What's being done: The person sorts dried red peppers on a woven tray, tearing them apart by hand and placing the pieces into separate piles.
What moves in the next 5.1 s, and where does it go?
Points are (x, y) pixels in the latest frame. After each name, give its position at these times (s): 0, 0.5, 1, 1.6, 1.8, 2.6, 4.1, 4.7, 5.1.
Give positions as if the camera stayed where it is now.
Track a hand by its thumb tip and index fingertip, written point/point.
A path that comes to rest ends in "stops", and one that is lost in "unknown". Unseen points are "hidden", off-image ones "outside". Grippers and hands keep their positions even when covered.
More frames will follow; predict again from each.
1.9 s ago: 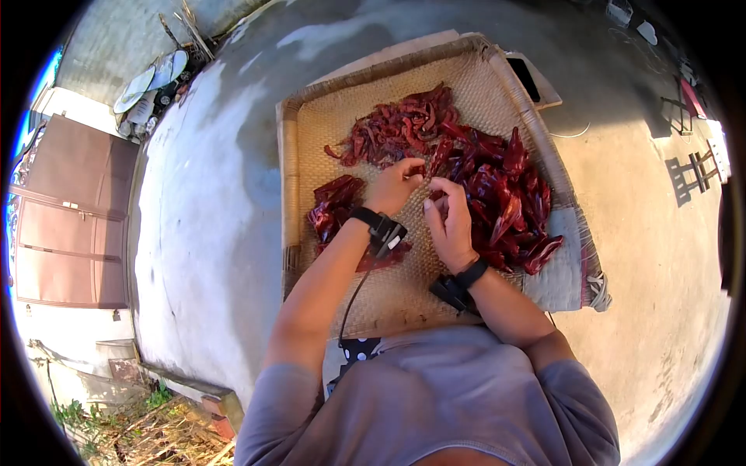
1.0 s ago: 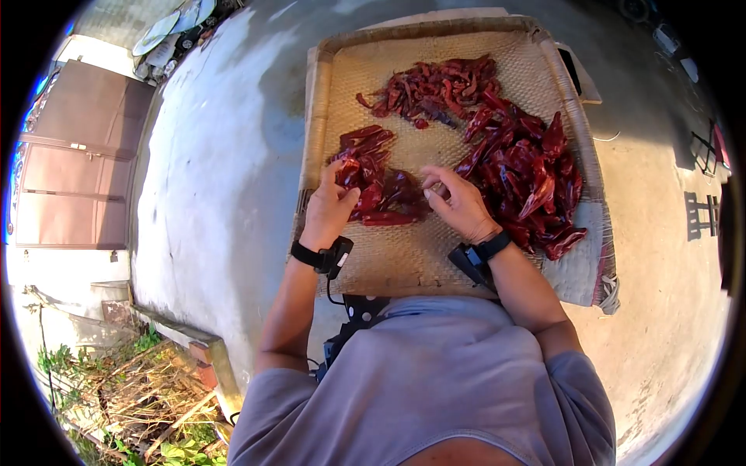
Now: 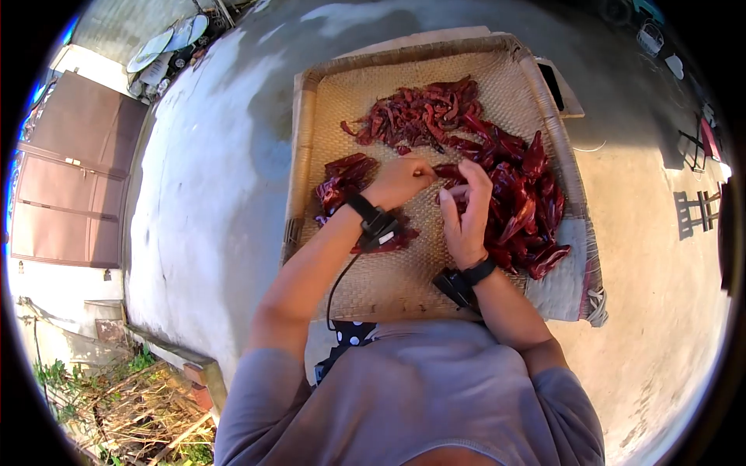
glossy dried red pepper: (449, 172) (348, 238) (335, 239) (321, 241) (321, 241) (321, 241) hidden hidden hidden
dried red pepper: hidden hidden hidden (422, 189) (396, 214) (417, 238) (328, 210) hidden hidden
slender dried red pepper: hidden hidden hidden hidden hidden hidden (499, 238) (429, 246) (340, 215)
left hand: (431, 181)/(431, 179) (336, 244)/(332, 244) (359, 237)/(359, 230) (393, 225)/(394, 209) (392, 223)/(392, 203) (407, 239)/(406, 209) (331, 214)/(314, 195) (416, 243)/(411, 238) (335, 217)/(326, 210)
right hand: (447, 191)/(460, 168) (438, 203)/(427, 188) (443, 208)/(433, 194) (433, 198)/(423, 186) (408, 217)/(400, 209) (420, 228)/(417, 212) (508, 242)/(495, 230) (433, 250)/(433, 232) (489, 247)/(490, 230)

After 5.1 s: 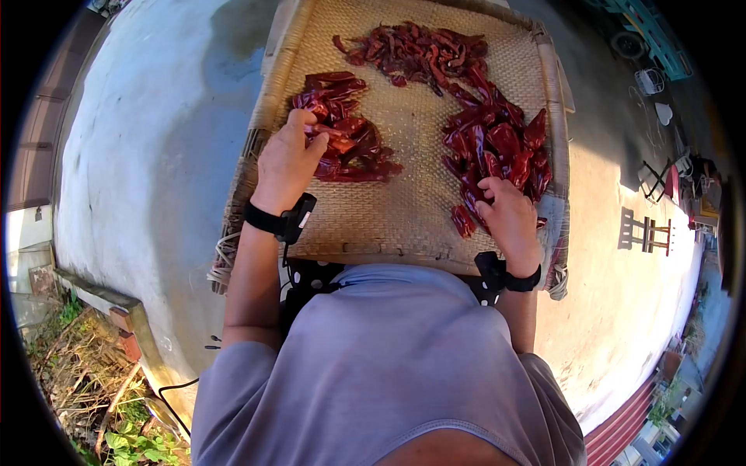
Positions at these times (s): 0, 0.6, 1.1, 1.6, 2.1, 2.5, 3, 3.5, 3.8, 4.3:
dark red dried pepper: (480, 192) (452, 176) (376, 158) hidden hidden hidden hidden hidden hidden hidden
pointed dried red pepper: hidden hidden (470, 195) (442, 180) (367, 167) hidden hidden hidden hidden hidden
short dried red pepper: (463, 220) (463, 220) (463, 220) (463, 220) (459, 214) (448, 175) hidden hidden hidden hidden
tapered dried red pepper: hidden hidden hidden hidden hidden hidden (454, 172) (437, 169) (388, 172) (388, 172)
left hand: (321, 133)/(311, 122) (432, 181)/(435, 156) (375, 164)/(367, 141) (436, 187)/(443, 166) (348, 152)/(342, 133) (389, 168)/(402, 153) (387, 165)/(388, 156) (415, 162)/(415, 149) (370, 120)/(361, 107) (428, 156)/(438, 128)
right hand: (483, 202)/(487, 185) (467, 186)/(466, 170) (474, 204)/(476, 184) (452, 198)/(451, 180) (461, 218)/(462, 200) (443, 184)/(444, 162) (458, 184)/(459, 164) (440, 181)/(436, 165) (470, 164)/(477, 141) (467, 160)/(472, 140)

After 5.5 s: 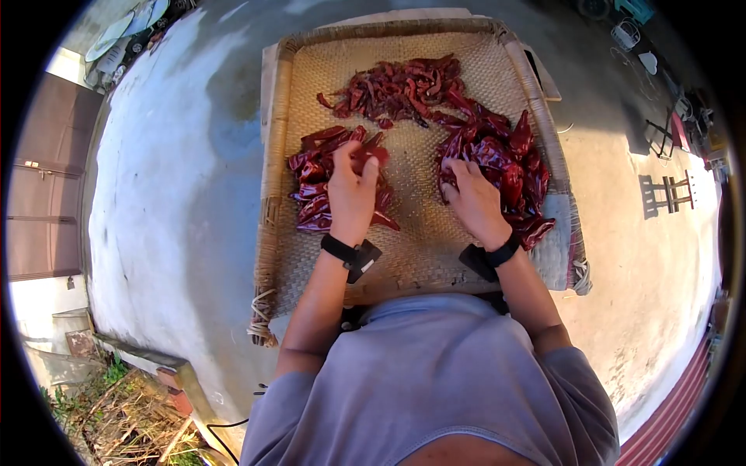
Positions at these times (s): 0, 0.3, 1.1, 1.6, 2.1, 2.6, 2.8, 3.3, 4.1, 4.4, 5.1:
wrinkled glossy red pepper: hidden (446, 167) (404, 161) (363, 155) hidden hidden hidden hidden hidden hidden hidden
long smooth red pepper: hidden hidden hidden (450, 190) (438, 194) (420, 189) (418, 186) (424, 198) (399, 173) (389, 183) hidden
narrow dark red pepper: hidden hidden hidden hidden hidden hidden hidden hidden hidden (463, 191) (450, 211)
left hand: (373, 161)/(356, 144) (381, 173)/(363, 145) (414, 180)/(399, 166) (385, 161)/(341, 136) (410, 187)/(411, 169) (416, 202)/(416, 179) (414, 213)/(420, 197) (411, 204)/(413, 190) (391, 174)/(386, 151) (374, 170)/(358, 140) (410, 192)/(416, 176)
right hand: (446, 188)/(449, 167) (443, 183)/(443, 161) (425, 187)/(423, 182) (453, 197)/(458, 173) (444, 201)/(441, 188) (441, 177)/(442, 169) (430, 165)/(431, 152) (477, 201)/(476, 184) (454, 193)/(456, 175) (467, 194)/(470, 175) (459, 206)/(460, 190)

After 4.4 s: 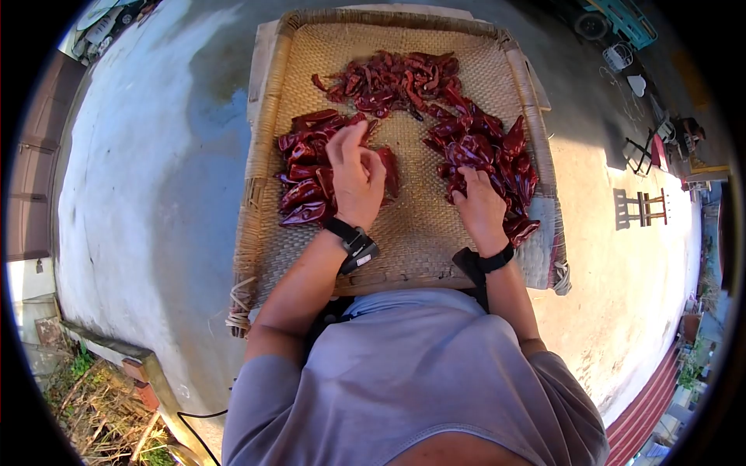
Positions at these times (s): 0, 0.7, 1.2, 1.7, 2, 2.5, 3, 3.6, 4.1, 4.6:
narrow dark red pepper: (456, 186) (442, 205) (428, 208) (419, 196) (388, 156) hidden hidden hidden hidden hidden
wide crumpled red pepper: hidden hidden hidden hidden hidden (440, 160) (417, 180) (379, 163) hidden hidden
small dark red pepper: hidden hidden hidden hidden hidden hidden hidden (439, 172) (423, 171) (379, 166)
left hand: (373, 157)/(363, 123) (405, 182)/(413, 167) (379, 155)/(369, 132) (416, 193)/(417, 180) (383, 159)/(376, 140) (388, 166)/(393, 154) (406, 178)/(400, 158) (378, 153)/(366, 141) (408, 176)/(407, 155) (380, 160)/(374, 154)
right hand: (459, 190)/(464, 172) (451, 201)/(453, 185) (439, 203)/(441, 188) (430, 203)/(430, 195) (461, 172)/(468, 153) (448, 170)/(461, 149) (416, 197)/(421, 179) (436, 193)/(436, 177) (424, 179)/(426, 161) (466, 163)/(472, 143)

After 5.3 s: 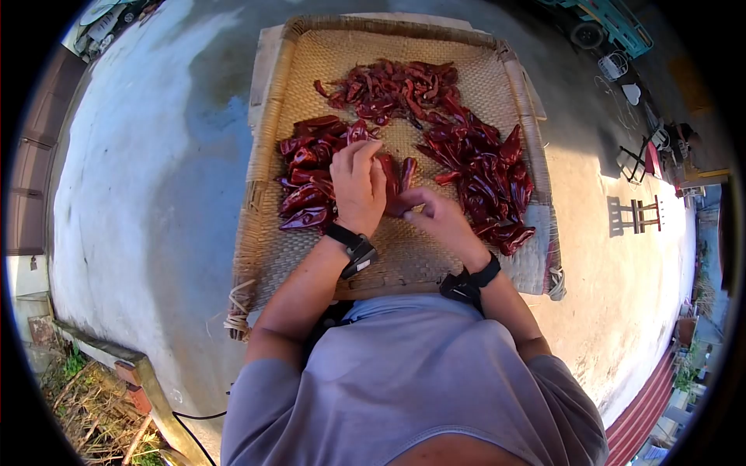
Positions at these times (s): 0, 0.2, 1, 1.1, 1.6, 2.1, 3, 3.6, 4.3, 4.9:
shiny dark red pepper: hidden hidden (456, 137) (458, 139) (410, 181) (358, 169) (354, 171) hidden hidden hidden
large dried red pepper: hidden hidden hidden hidden hidden hidden (437, 149) (422, 185) (328, 211) hidden
long dried red pepper: hidden hidden hidden hidden hidden hidden hidden hidden (444, 196) (420, 189)
left hand: (375, 163)/(377, 143) (376, 165)/(382, 148) (405, 189)/(411, 181) (406, 189)/(410, 176) (415, 196)/(408, 171) (394, 191)/(392, 178) (397, 182)/(402, 178) (410, 179)/(407, 153) (308, 208)/(303, 197) (394, 216)/(415, 184)
right hand: (407, 217)/(403, 198) (392, 228)/(383, 211) (463, 148)/(465, 135) (461, 146)/(465, 137) (423, 169)/(425, 164) (459, 139)/(456, 123) (449, 155)/(453, 148) (432, 182)/(422, 179) (453, 180)/(436, 179) (428, 209)/(421, 177)

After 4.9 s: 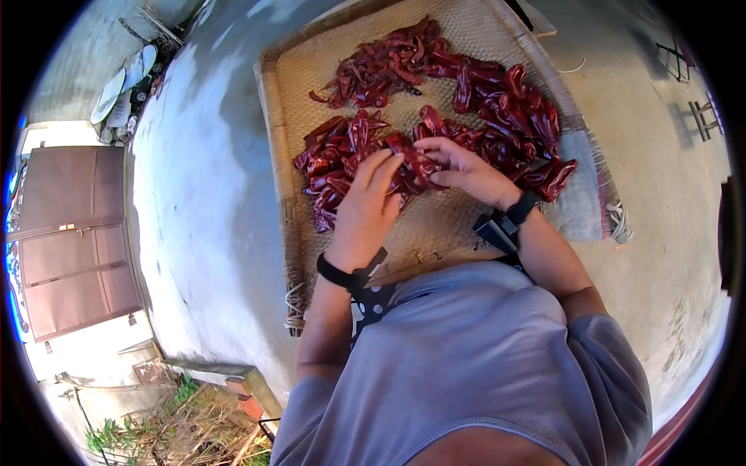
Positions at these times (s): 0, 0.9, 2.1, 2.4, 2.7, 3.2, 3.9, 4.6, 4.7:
long dried red pepper: (413, 161) (332, 211) hidden hidden hidden hidden hidden hidden hidden
plump dried red pepper: hidden hidden (342, 229) (336, 235) (389, 183) (353, 213) hidden hidden hidden
flat dried red pepper: hidden hidden hidden (448, 126) (442, 125) (437, 125) (427, 119) (438, 165) (422, 180)
left hand: (393, 196)/(398, 159) (319, 225)/(313, 208) (331, 234)/(324, 222) (328, 236)/(319, 222) (378, 197)/(361, 159) (332, 216)/(331, 205) (373, 200)/(373, 182) (355, 224)/(355, 209) (348, 220)/(343, 201)
right hand: (432, 177)/(415, 147) (458, 159)/(452, 138) (446, 163)/(437, 144) (447, 152)/(444, 139) (424, 187)/(419, 186) (464, 140)/(454, 118) (452, 139)/(447, 126) (429, 175)/(418, 161) (427, 176)/(415, 163)

